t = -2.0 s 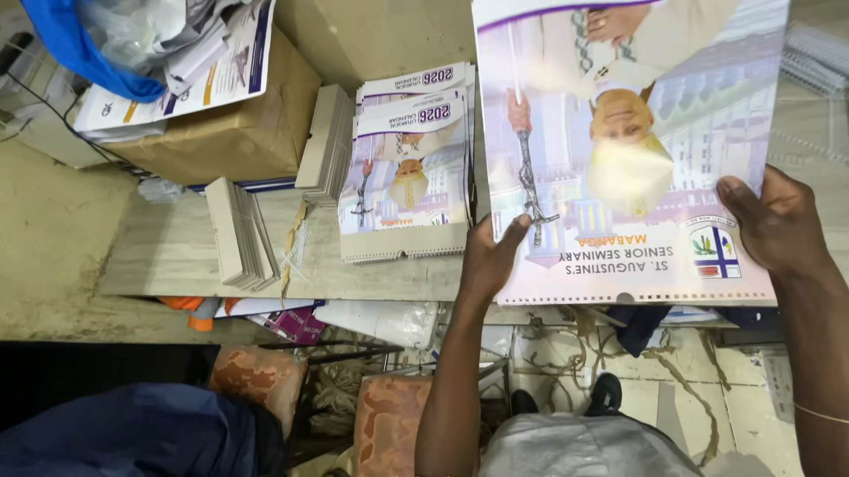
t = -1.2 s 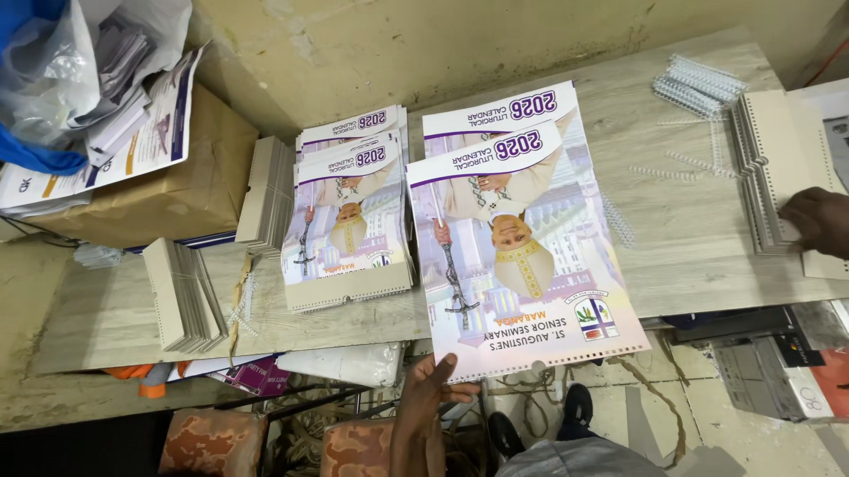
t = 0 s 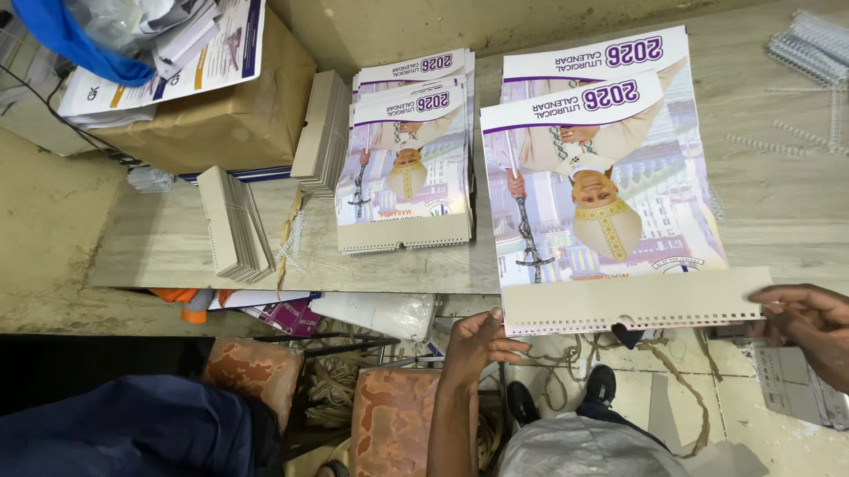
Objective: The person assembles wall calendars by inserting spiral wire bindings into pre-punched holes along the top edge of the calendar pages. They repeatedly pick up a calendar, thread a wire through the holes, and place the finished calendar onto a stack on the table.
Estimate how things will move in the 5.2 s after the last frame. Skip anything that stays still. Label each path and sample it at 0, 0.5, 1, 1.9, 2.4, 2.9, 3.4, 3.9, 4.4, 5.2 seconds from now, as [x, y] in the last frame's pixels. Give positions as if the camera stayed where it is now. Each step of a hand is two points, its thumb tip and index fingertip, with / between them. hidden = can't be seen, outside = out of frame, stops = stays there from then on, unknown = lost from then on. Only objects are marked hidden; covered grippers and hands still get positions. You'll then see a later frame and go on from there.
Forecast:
2026 wall calendar: [604, 199] [598, 203] [603, 200] [602, 201] [595, 208] [592, 210] [595, 202] [578, 197] [584, 195] [585, 196]
punched cardboard strip: [637, 299] [629, 305] [625, 307] [630, 307] [625, 310] [623, 309] [623, 305] [575, 301] [585, 306] [590, 302]
white wire binding: [767, 144] [767, 144] [767, 144] [564, 323] [562, 337] [566, 331] [564, 325] [510, 318] [523, 322] [527, 318]
white wire binding: [803, 133] [803, 133] [803, 133] [803, 133] [803, 133] [803, 133] [803, 133] [803, 133] [757, 152] [643, 323]
left hand: [503, 318]/[504, 345] [505, 327]/[516, 324] [506, 328]/[515, 328] [512, 325]/[519, 332] [528, 340]/[525, 329] [529, 333]/[526, 331] [531, 328]/[524, 316] [528, 325]/[540, 333] [528, 328]/[544, 332] [585, 319]/[595, 337]
right hand: [773, 317]/[755, 307] [768, 322]/[752, 316] [820, 206]/[809, 203] [560, 349]/[541, 329] [540, 364]/[546, 359] [576, 332]/[583, 348] [602, 316]/[609, 339] [755, 216]/[735, 225] [761, 162]/[765, 166] [638, 345]/[618, 326]

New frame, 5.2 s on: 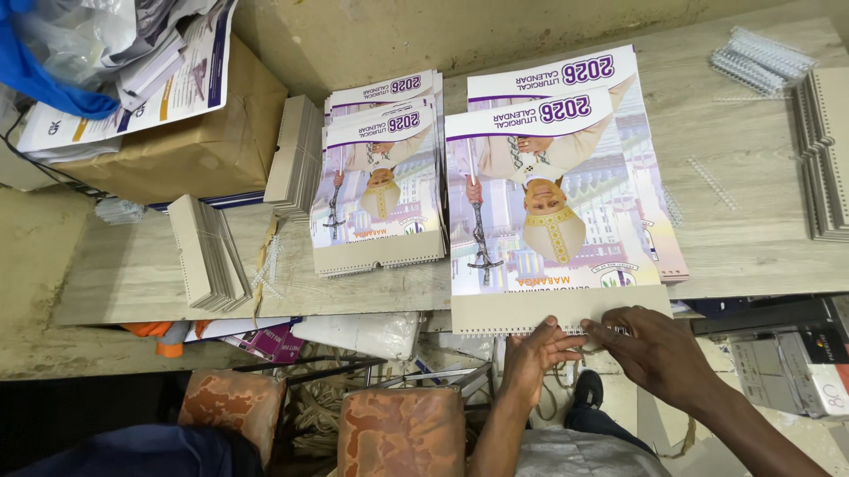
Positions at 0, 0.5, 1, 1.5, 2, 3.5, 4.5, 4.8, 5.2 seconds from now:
2026 wall calendar: [547, 209] [552, 208] [545, 209] [546, 208] [386, 204] [376, 198] stops
2026 wall calendar: hidden hidden hidden hidden [551, 175] [557, 163] [558, 167] [559, 167] [556, 156]
punched cardboard strip: [560, 311] [565, 306] [557, 305] [563, 303] [389, 278] [380, 261] stops
white wire binding: [501, 331] [504, 328] [500, 327] [505, 327] [343, 298] [347, 280] stops
white wire binding: [613, 329] [625, 323] [612, 322] [617, 321] [427, 290] [413, 268] stops
left hand: [557, 329]/[569, 345] [583, 335]/[579, 343] [575, 330]/[576, 338] [549, 329]/[542, 346] [342, 291]/[341, 301] [534, 279]/[523, 283] [533, 277]/[517, 282] [531, 287]/[520, 288] [509, 261]/[510, 262]
right hand: [609, 350]/[589, 333] [594, 360]/[602, 383] [648, 323]/[645, 324] [636, 319]/[630, 335] [434, 286]/[434, 314] [527, 372]/[512, 358] [527, 372]/[513, 362] [536, 374]/[521, 365] [563, 347]/[544, 335]

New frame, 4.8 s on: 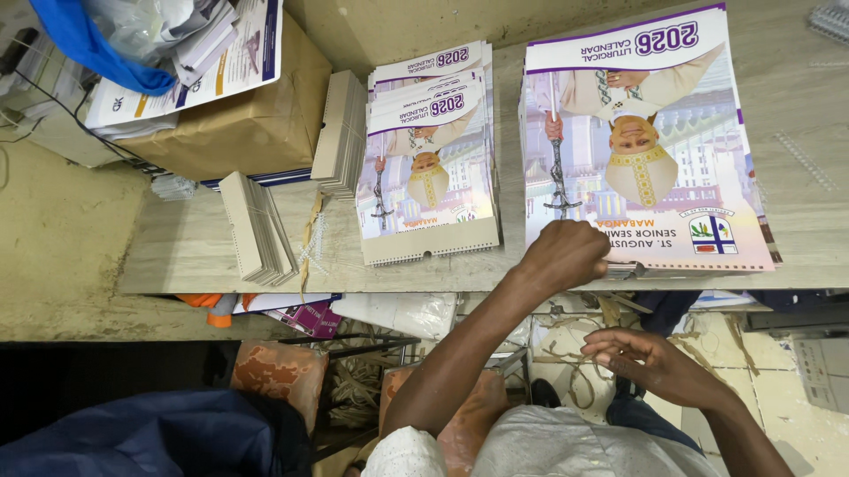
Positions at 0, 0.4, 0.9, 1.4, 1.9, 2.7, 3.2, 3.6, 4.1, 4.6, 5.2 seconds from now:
2026 wall calendar: [639, 143] [639, 131] [634, 134] [641, 135] [649, 144] [642, 133] [633, 141] [628, 142] [659, 133] [664, 117] [661, 138]
left hand: [598, 273]/[586, 274] [577, 245]/[577, 246] [571, 237]/[573, 233] [584, 254]/[581, 255] [707, 192]/[676, 228] [697, 181]/[687, 205] [687, 190]/[684, 203] [686, 187]/[678, 201] [678, 185]/[685, 191] [617, 190]/[621, 181] [681, 262]/[665, 240]
right hand: [604, 365]/[585, 355] [638, 339]/[614, 324] [625, 268]/[622, 262] [764, 242]/[760, 215] [751, 235]/[754, 208] [710, 232]/[714, 202] [671, 239]/[672, 210] [766, 217]/[734, 216] [716, 249]/[779, 278] [842, 138]/[725, 169] [783, 171]/[722, 160]

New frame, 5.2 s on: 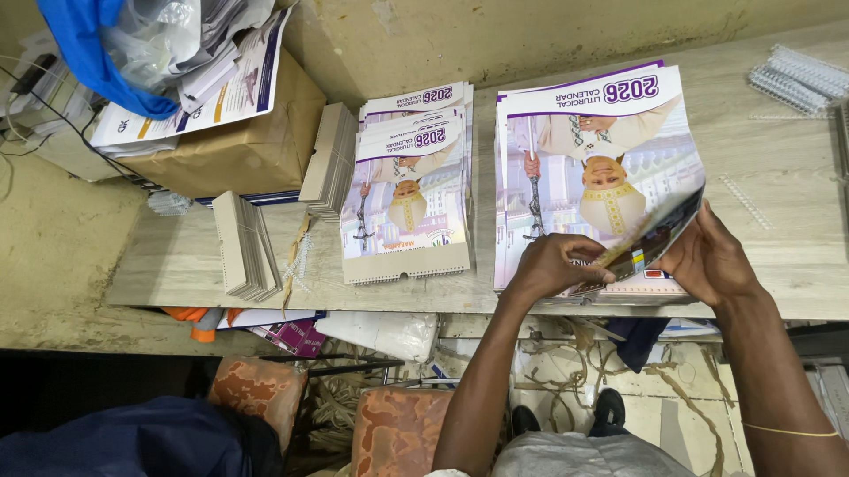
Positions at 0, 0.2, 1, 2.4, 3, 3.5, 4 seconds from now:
2026 wall calendar: [604, 175] [603, 174] [599, 173] [597, 177] [593, 175] [584, 171] [598, 179]
left hand: [617, 285]/[608, 266] [619, 290]/[613, 268] [603, 278]/[603, 271] [615, 280]/[610, 271] [624, 283]/[617, 260] [581, 244]/[579, 257] [618, 292]/[608, 266]
right hand: [700, 208]/[655, 197] [664, 252]/[637, 245] [637, 288]/[685, 293] [627, 286]/[626, 255] [626, 268]/[632, 266] [647, 262]/[659, 262] [671, 171]/[658, 175]

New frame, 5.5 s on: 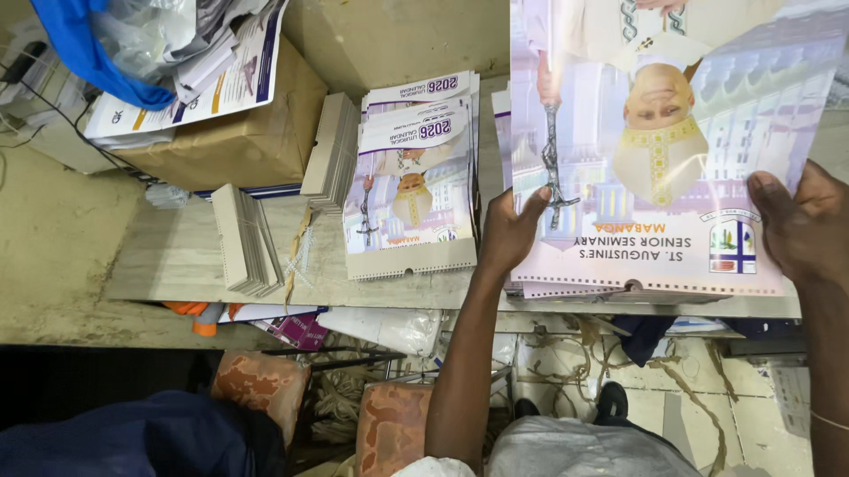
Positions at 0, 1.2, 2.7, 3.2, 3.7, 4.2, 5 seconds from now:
2026 wall calendar: [661, 126] [607, 208] [600, 200] [600, 198] [599, 205] stops
white wire binding: [764, 193] [764, 193] [764, 193] [671, 220] [557, 324] [562, 326] [565, 328]
left hand: [548, 196]/[546, 213] [524, 322]/[531, 334] [510, 322]/[518, 324] [509, 323]/[516, 332] [512, 321]/[519, 325] [524, 331]/[517, 318] [530, 327]/[508, 312]

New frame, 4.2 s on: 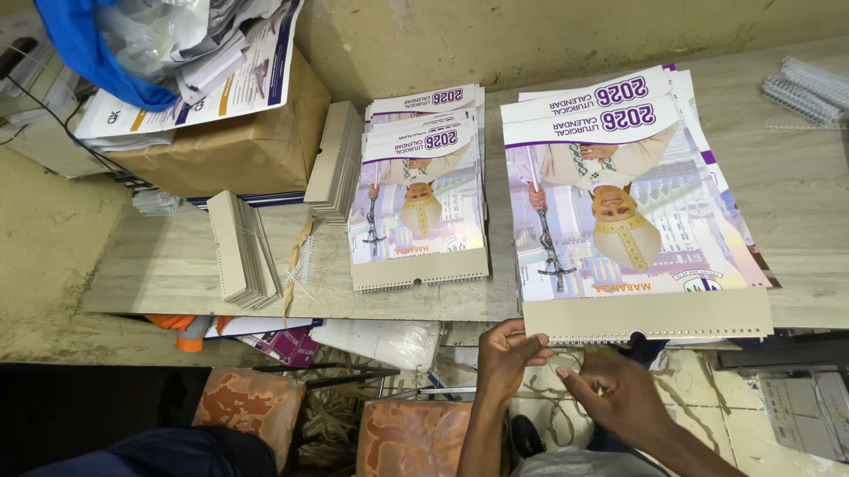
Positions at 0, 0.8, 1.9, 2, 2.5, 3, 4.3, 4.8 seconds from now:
2026 wall calendar: [621, 219] [623, 221] [594, 233] [595, 234] [607, 224] [612, 227] [603, 221] [605, 223]
punched cardboard strip: [647, 315] [646, 316] [605, 341] [606, 343] [614, 332] [620, 331] [606, 320] [608, 323]
white wire binding: [584, 339] [588, 341] [543, 352] [545, 354] [550, 346] [554, 347] [545, 339] [547, 341]
white wire binding: hidden hidden hidden [832, 126] [847, 292] [684, 350] [665, 342] [666, 346]
left hand: [547, 345]/[537, 332] [553, 340]/[526, 326] [559, 352]/[564, 360] [559, 349]/[568, 366] [622, 346]/[626, 363] [608, 339]/[623, 356] [630, 344]/[625, 362] [633, 348]/[627, 356]
right hand: [563, 378]/[576, 388] [620, 331]/[611, 352] [803, 165]/[808, 124] [795, 166]/[794, 149] outside/[839, 275] [654, 355]/[671, 402] [707, 341]/[702, 343] [698, 329]/[693, 354]

